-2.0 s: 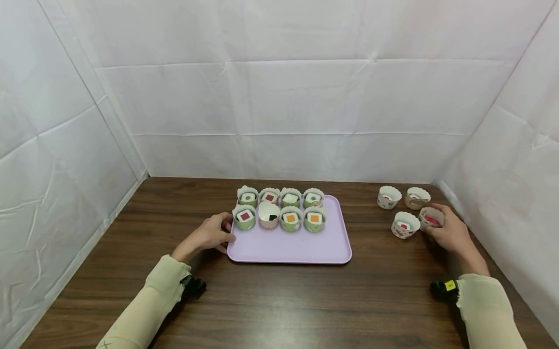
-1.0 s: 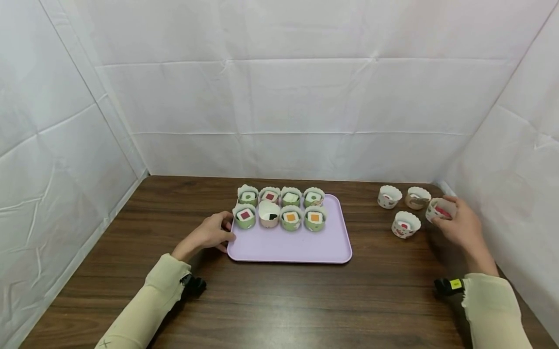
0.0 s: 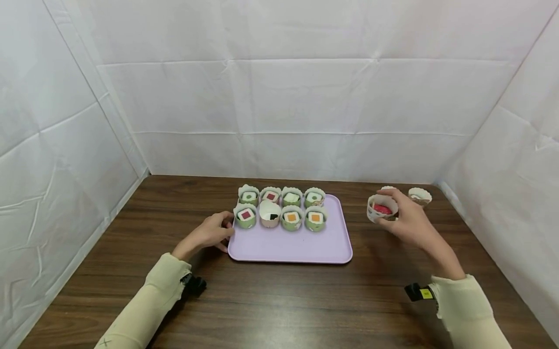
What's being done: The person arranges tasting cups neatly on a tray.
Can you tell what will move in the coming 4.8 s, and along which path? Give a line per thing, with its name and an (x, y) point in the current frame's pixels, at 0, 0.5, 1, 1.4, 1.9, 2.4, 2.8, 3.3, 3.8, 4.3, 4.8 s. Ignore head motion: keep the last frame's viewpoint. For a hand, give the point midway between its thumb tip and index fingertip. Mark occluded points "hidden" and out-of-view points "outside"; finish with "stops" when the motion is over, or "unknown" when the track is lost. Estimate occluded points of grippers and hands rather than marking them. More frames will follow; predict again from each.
paper cup with red-topped sushi: (382, 208) (351, 213) (316, 218) (275, 228) (249, 235) (245, 239) stops
right hand: (376, 205) (347, 210) (311, 216) (274, 225) (251, 232) (248, 234) (251, 234) (252, 235) (261, 238) (294, 233) (351, 206)

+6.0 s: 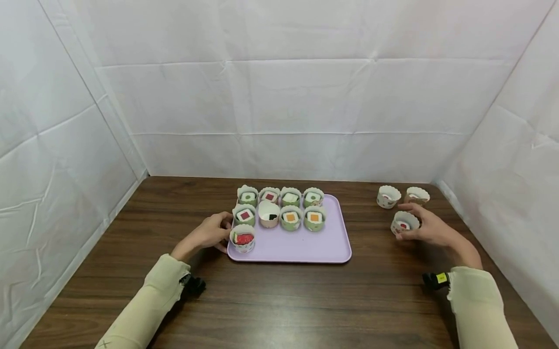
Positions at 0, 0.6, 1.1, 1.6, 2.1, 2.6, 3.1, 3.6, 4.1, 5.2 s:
white paper cup with red-centered sushi roll: (404, 224) (405, 224) (405, 222) (397, 220) (387, 217) (377, 215) (361, 216) (342, 219) (311, 222) (270, 238)
right hand: (396, 218) (398, 219) (399, 217) (390, 215) (381, 211) (371, 212) (356, 213) (337, 217) (307, 221) (268, 233)

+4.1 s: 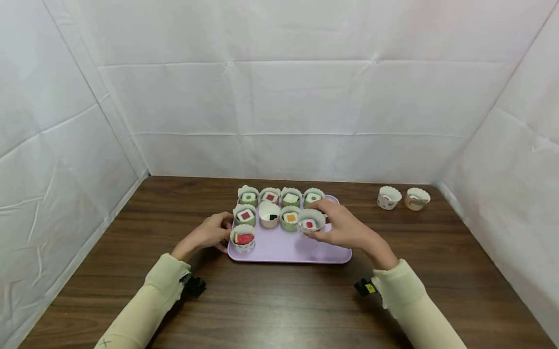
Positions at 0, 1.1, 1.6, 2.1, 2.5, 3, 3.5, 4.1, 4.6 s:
white paper cup with red-centered sushi roll: (312, 222) (270, 238) stops
right hand: (308, 221) (268, 233) (269, 233) (271, 234) (285, 227) (341, 188) (381, 181) (386, 190) (390, 191)

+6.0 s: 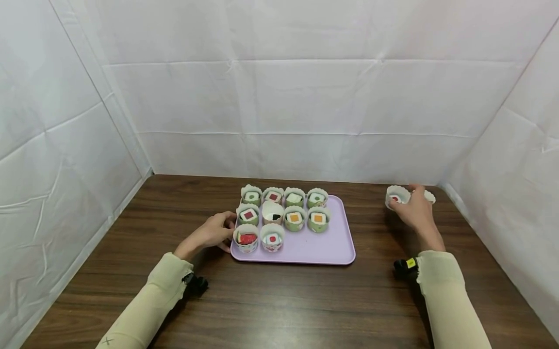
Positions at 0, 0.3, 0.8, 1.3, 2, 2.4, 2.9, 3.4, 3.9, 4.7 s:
white paper cup with red-centered sushi roll: (397, 198) (392, 195) (372, 193) (343, 200) (310, 223) (300, 233) (298, 239) stops
right hand: (399, 192) (392, 187) (371, 186) (341, 194) (307, 219) (298, 229) (296, 235) (294, 233) (294, 233) (316, 209)

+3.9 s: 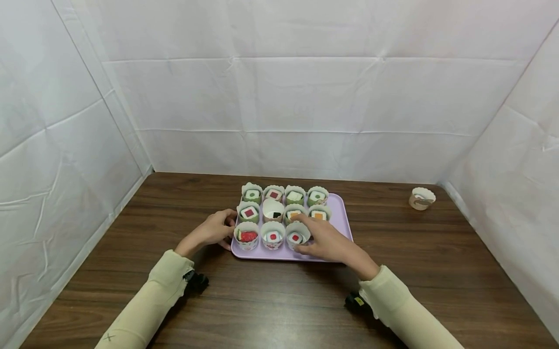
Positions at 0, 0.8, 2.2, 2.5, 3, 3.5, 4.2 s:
tan paper cup with red-centered sushi roll: (422, 199) (422, 199) (422, 199) (422, 199) (423, 197) (422, 197) (404, 193)
right hand: (294, 231) (317, 207) (421, 179) (418, 184) (417, 191) (419, 192) (398, 188)

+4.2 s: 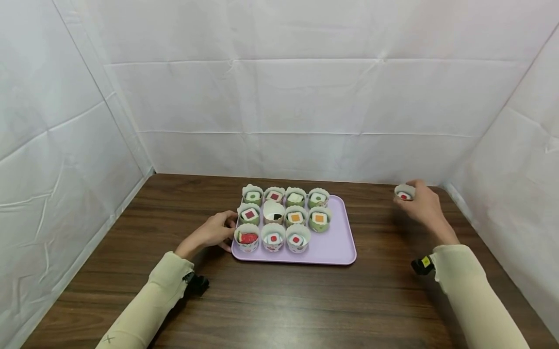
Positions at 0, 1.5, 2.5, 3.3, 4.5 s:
tan paper cup with red-centered sushi roll: (405, 195) (329, 237) (323, 240) stops
right hand: (400, 190) (325, 232) (319, 234) (329, 225) (333, 218)

